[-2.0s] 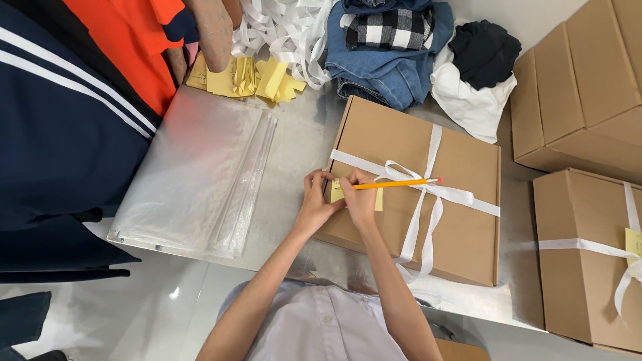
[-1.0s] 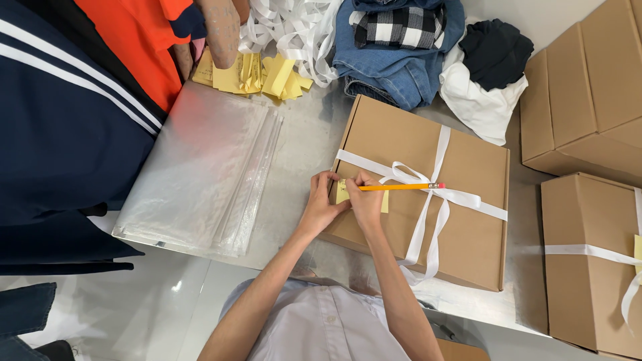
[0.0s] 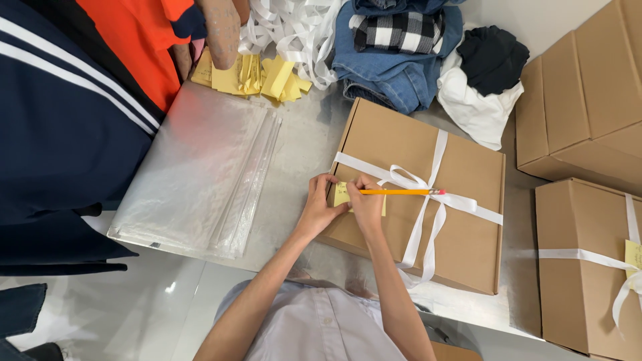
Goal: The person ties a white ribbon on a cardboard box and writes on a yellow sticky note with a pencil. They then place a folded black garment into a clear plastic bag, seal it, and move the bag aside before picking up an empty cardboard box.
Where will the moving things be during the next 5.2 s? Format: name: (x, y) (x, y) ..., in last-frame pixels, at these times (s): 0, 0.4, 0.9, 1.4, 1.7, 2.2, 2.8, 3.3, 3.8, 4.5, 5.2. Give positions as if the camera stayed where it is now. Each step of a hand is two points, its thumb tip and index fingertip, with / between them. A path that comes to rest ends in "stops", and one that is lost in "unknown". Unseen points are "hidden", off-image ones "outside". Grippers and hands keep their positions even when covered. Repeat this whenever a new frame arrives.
orange pencil: (400, 192) (405, 191) (404, 194) (401, 195) (403, 195) (402, 194) (418, 194) (414, 195) (413, 193) (416, 192) (419, 194)
right hand: (352, 186)/(356, 195) (357, 185)/(362, 194) (355, 182)/(361, 194) (356, 184)/(360, 195) (359, 185)/(363, 195) (359, 187)/(364, 196) (365, 185)/(370, 195) (363, 185)/(369, 196) (365, 185)/(370, 195) (367, 187)/(371, 196) (370, 188)/(374, 196)

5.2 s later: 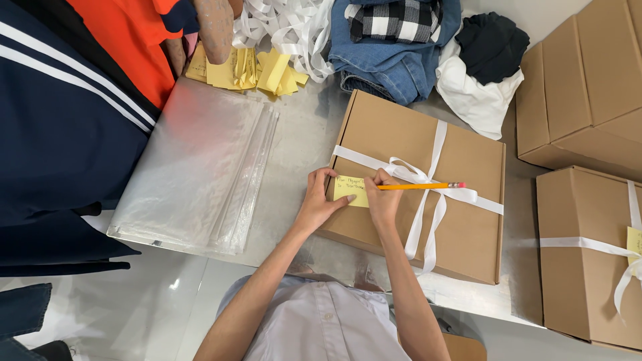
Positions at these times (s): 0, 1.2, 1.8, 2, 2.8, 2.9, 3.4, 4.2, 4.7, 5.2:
orange pencil: (419, 187) (429, 189) (429, 190) (423, 189) (429, 189) (431, 191) (431, 190) (445, 208) (358, 161) (278, 151)
left hand: (354, 199)/(337, 177) (353, 201)/(336, 176) (354, 201)/(337, 178) (354, 200)/(337, 177) (353, 201)/(337, 178) (353, 201)/(337, 177) (354, 200)/(338, 178) (355, 201)/(337, 178) (336, 183)/(336, 194) (279, 161)/(275, 175)
right hand: (370, 181)/(374, 190) (376, 179)/(380, 189) (377, 179)/(381, 189) (375, 180)/(379, 191) (379, 182)/(382, 191) (381, 181)/(383, 190) (382, 182)/(384, 191) (393, 176)/(396, 187) (353, 150)/(368, 133) (359, 192)/(368, 178)

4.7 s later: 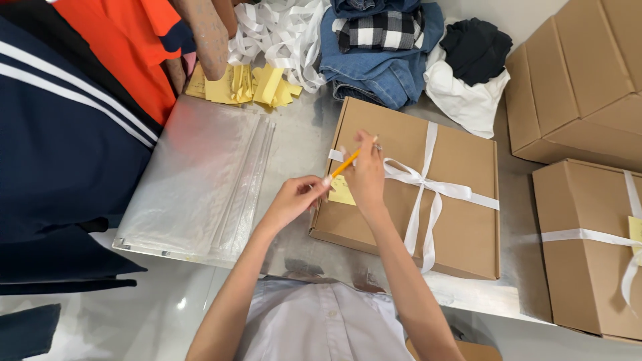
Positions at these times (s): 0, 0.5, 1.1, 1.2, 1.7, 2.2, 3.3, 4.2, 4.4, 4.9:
orange pencil: (349, 161) (275, 158) stops
yellow sticky note: (349, 193) (358, 197) (398, 153) (428, 148) (476, 165) (457, 176) (414, 180) (408, 186) (407, 185) (414, 182)
left hand: (329, 183)/(330, 194) (276, 168)/(273, 181) (312, 150)/(304, 156) (339, 145)/(334, 149) (417, 182)/(408, 181) (416, 192)/(414, 178) (386, 164)/(385, 164) (379, 171)/(380, 170) stops
right hand: (344, 152)/(357, 134) (354, 193)/(361, 179) (411, 151)/(416, 149) (441, 146)/(447, 147) (485, 163)/(490, 161) (463, 166)/(456, 159) (415, 171)/(417, 163) (415, 174)/(416, 169) (417, 177)/(419, 169) (420, 175)/(418, 169)

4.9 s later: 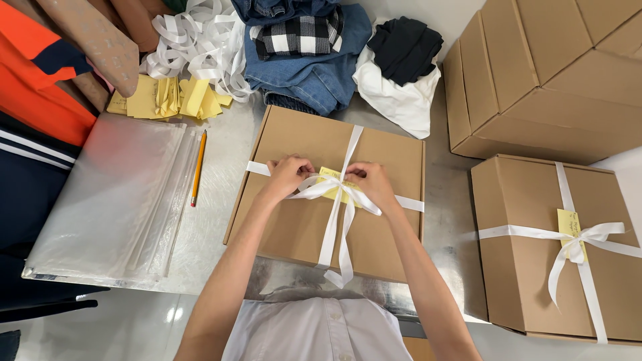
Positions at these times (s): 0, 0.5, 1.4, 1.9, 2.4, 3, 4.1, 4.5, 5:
yellow sticky note: (339, 187) (336, 189) (339, 186) (339, 186) (339, 186) (339, 186) (390, 192) (522, 244) (612, 242)
cardboard box tied with white ribbon: (334, 191) (334, 191) (334, 191) (334, 191) (334, 191) (334, 191) (378, 200) (499, 253) (583, 253)
left hand: (311, 176)/(312, 175) (311, 178)/(311, 176) (334, 188)/(338, 174) (330, 193)/(335, 178) (338, 195)/(339, 181) (285, 167)/(282, 156) (297, 159)/(293, 165) (397, 183)/(390, 199) (512, 221)/(490, 220)
right hand: (344, 179)/(342, 174) (341, 182)/(341, 175) (345, 195)/(342, 179) (343, 198)/(347, 181) (343, 199)/(347, 182) (396, 200)/(396, 188) (473, 241)/(454, 241) (598, 340)/(566, 323) (618, 335)/(584, 327)

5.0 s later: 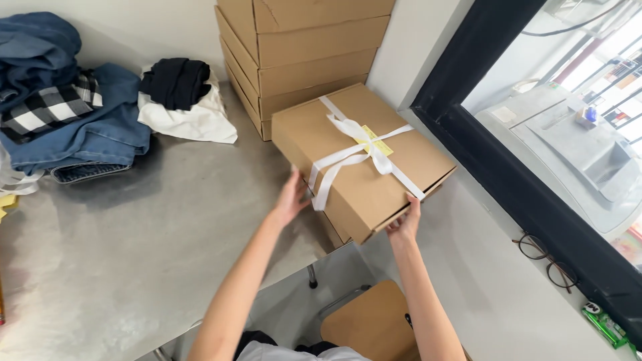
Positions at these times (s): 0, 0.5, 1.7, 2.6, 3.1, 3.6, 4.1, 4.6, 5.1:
orange pencil: (2, 301) (2, 301) (2, 301) (2, 301) (2, 301) (2, 301) (2, 301) (35, 272) (22, 234)
cardboard box tied with white ribbon: (362, 158) (372, 153) (279, 157) stops
left hand: (295, 162)/(301, 171) (328, 160)/(314, 166) (10, 264)/(48, 222) unknown
right hand: (407, 196)/(402, 205) (404, 184)/(408, 198) (281, 143)/(275, 137) outside outside (50, 264)/(49, 265) (17, 294)/(21, 287) (36, 287)/(56, 275) (59, 227)/(60, 223)

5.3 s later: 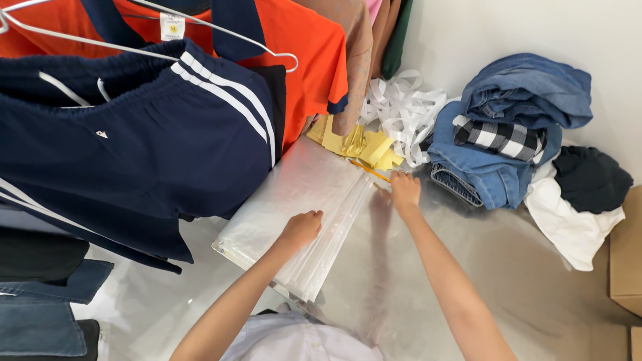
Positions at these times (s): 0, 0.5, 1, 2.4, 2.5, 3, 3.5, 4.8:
clear plastic bag: (296, 215) (299, 214) (333, 230) (452, 254) (457, 251) (455, 246) (458, 249) (419, 283)
folded black garment: (592, 178) (592, 178) (592, 178) (592, 178) (592, 178) (576, 176) (584, 175) (555, 297)
left hand: (317, 226)/(315, 222) (320, 206)/(315, 211) (400, 230)/(394, 240) (459, 225)/(448, 226) (460, 223)/(449, 225) (458, 221)/(449, 223) (460, 224)/(451, 226) (462, 281)/(454, 284)
right hand: (396, 182)/(394, 178) (351, 184)/(352, 184) (406, 226)/(402, 229) (600, 181)/(603, 201) (594, 176)/(600, 197) (565, 175)/(603, 184) (571, 172)/(590, 179) (558, 295)/(558, 291)

